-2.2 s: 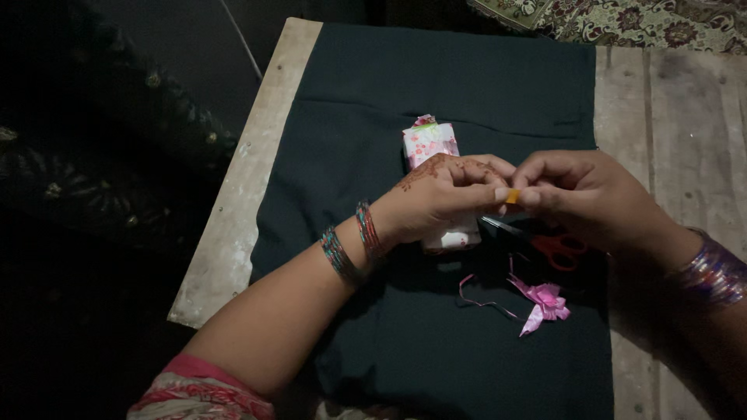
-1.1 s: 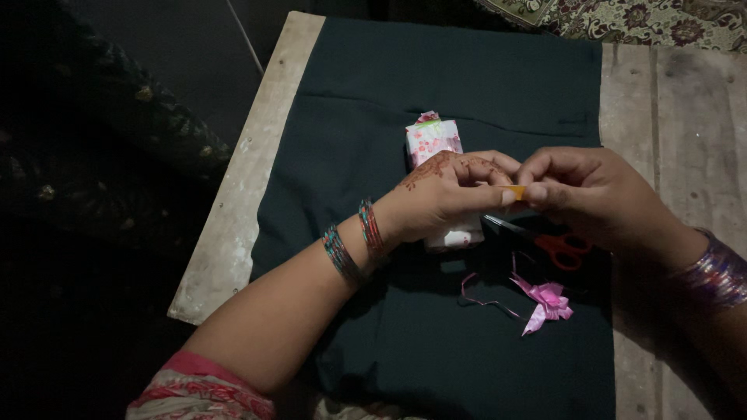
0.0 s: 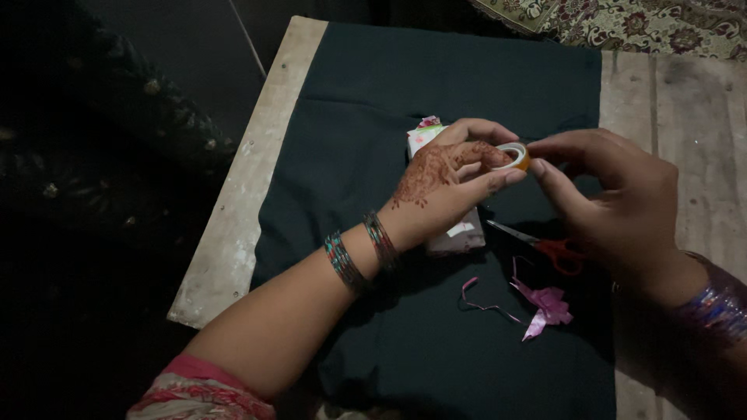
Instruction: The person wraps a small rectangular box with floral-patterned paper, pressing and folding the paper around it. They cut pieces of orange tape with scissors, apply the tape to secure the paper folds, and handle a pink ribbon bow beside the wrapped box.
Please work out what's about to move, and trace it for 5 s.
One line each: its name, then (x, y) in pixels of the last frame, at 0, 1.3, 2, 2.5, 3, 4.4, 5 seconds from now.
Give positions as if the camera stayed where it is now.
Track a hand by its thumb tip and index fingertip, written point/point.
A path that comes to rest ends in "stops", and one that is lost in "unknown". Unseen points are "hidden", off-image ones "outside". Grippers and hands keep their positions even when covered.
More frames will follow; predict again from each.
small orange tape roll: (510, 159) (518, 180) (518, 197) (516, 202) (511, 194) (518, 198) (512, 183)
left hand: (517, 178)/(520, 163) (506, 186)/(503, 192) (529, 214)/(525, 170) (524, 217)/(529, 187) (523, 208)/(522, 155) (525, 216)/(532, 191) (521, 201)/(526, 174)
right hand: (534, 164)/(538, 147) (557, 173)/(552, 178) (550, 192)/(546, 187) (553, 188)/(556, 180) (547, 191)/(539, 194) (559, 182)/(551, 183) (566, 271)/(547, 227)

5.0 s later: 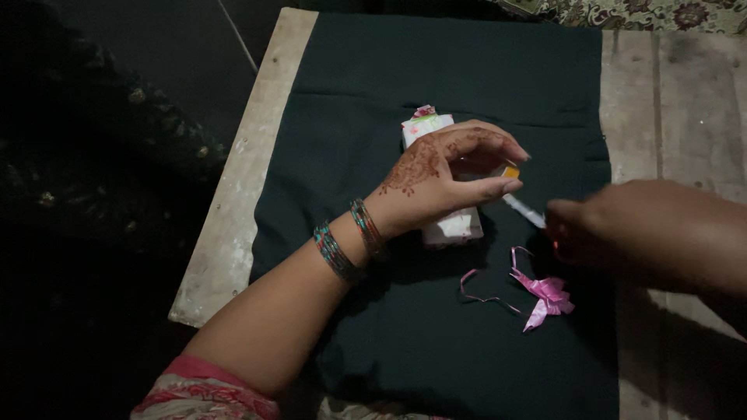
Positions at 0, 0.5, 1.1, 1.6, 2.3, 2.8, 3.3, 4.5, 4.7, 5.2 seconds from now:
small orange tape roll: (505, 173) (501, 166) (501, 165) (507, 175) (508, 180) (506, 183) (500, 217) (503, 231) stops
orange-handled scissors: (539, 220) (566, 216) (596, 193) (581, 206) (577, 201) (587, 212) (575, 184) (553, 191) stops
left hand: (514, 191)/(520, 164) (513, 181)/(517, 150) (511, 178)/(517, 148) (518, 191)/(526, 157) (520, 198)/(529, 165) (518, 197)/(532, 149) (526, 239)/(544, 168) (510, 191)/(530, 140) (508, 190)/(530, 141) (510, 182)/(527, 147)
right hand: (567, 260)/(547, 216) (591, 250)/(578, 197) (643, 224)/(610, 184) (607, 242)/(577, 199) (608, 231)/(574, 196) (625, 244)/(588, 209) (594, 200)/(583, 166) (554, 162)/(551, 160) (553, 164)/(551, 165) (559, 153)/(546, 162)

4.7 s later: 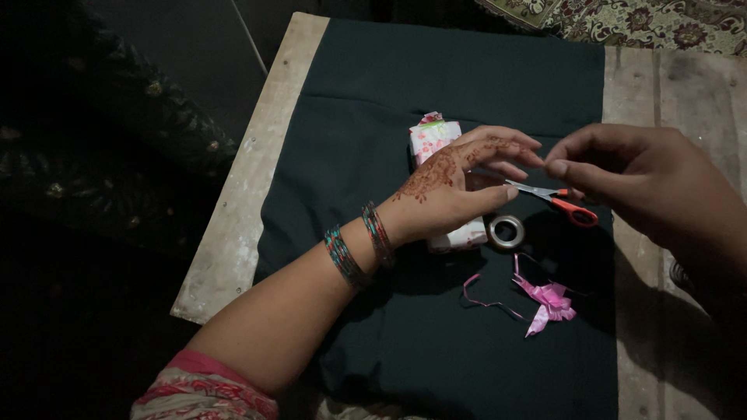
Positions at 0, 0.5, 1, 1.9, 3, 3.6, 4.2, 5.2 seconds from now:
box wrapped in floral paper: (448, 184) (448, 184) (448, 184) (451, 183) (472, 205) (505, 195) (492, 203) (458, 197)
left hand: (512, 195)/(535, 147) (515, 187)/(533, 153) (446, 142)/(405, 105) (440, 142)/(419, 106) (483, 171)/(489, 136) (498, 216)/(497, 182) (489, 204)/(485, 195) (480, 220)/(478, 183)
right hand: (557, 171)/(555, 172) (563, 161)/(550, 169) (559, 160)/(554, 174) (486, 251)/(489, 245) (548, 283)/(528, 268) (575, 232)/(565, 224) (534, 237)/(541, 216) (565, 225)/(554, 214)

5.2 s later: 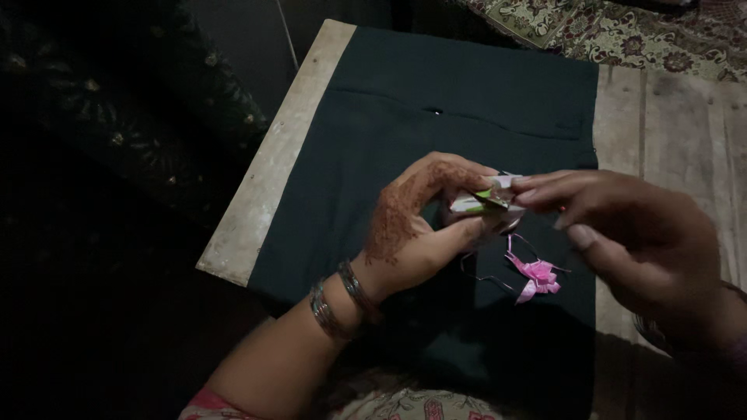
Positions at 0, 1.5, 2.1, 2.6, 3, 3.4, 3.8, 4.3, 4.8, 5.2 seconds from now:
box wrapped in floral paper: (488, 207) (497, 210) (497, 217) (498, 220) (500, 218) (509, 217) (510, 215) (497, 216) (499, 212) (509, 214)
left hand: (487, 226)/(487, 188) (501, 236)/(508, 194) (502, 236)/(507, 201) (510, 250)/(512, 201) (509, 247)/(510, 200) (507, 246)/(511, 197) (509, 247)/(518, 202) (509, 243)/(508, 210) (509, 236)/(513, 183) (510, 236)/(509, 210)
right hand: (572, 234)/(561, 223) (567, 245)/(559, 218) (532, 247)/(542, 234) (527, 246)/(543, 228) (540, 239)/(553, 222) (589, 218)/(573, 211) (604, 219)/(591, 208) (565, 229)/(554, 224) (561, 251)/(552, 230) (572, 261)/(571, 221)

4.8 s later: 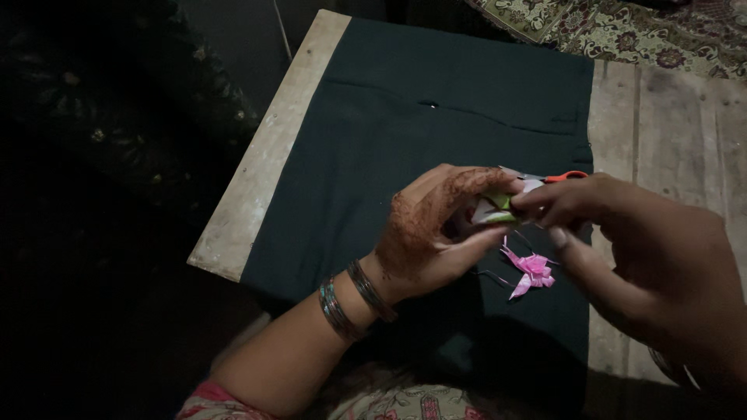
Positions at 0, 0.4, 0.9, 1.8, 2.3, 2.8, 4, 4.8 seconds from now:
box wrapped in floral paper: (496, 208) (506, 209) (504, 215) (505, 221) (510, 225) (504, 217) (493, 182) (489, 166)
left hand: (505, 231)/(510, 179) (506, 231)/(506, 205) (512, 238)/(509, 214) (517, 244)/(512, 206) (518, 243)/(517, 217) (513, 240)/(512, 203) (494, 208)/(491, 182) (442, 93)/(450, 80)
right hand: (555, 246)/(546, 226) (565, 255)/(566, 216) (540, 236)/(544, 211) (548, 263)/(538, 219) (557, 254)/(545, 241) (557, 272)/(527, 226) (554, 192)/(539, 175) (523, 188)/(478, 196)

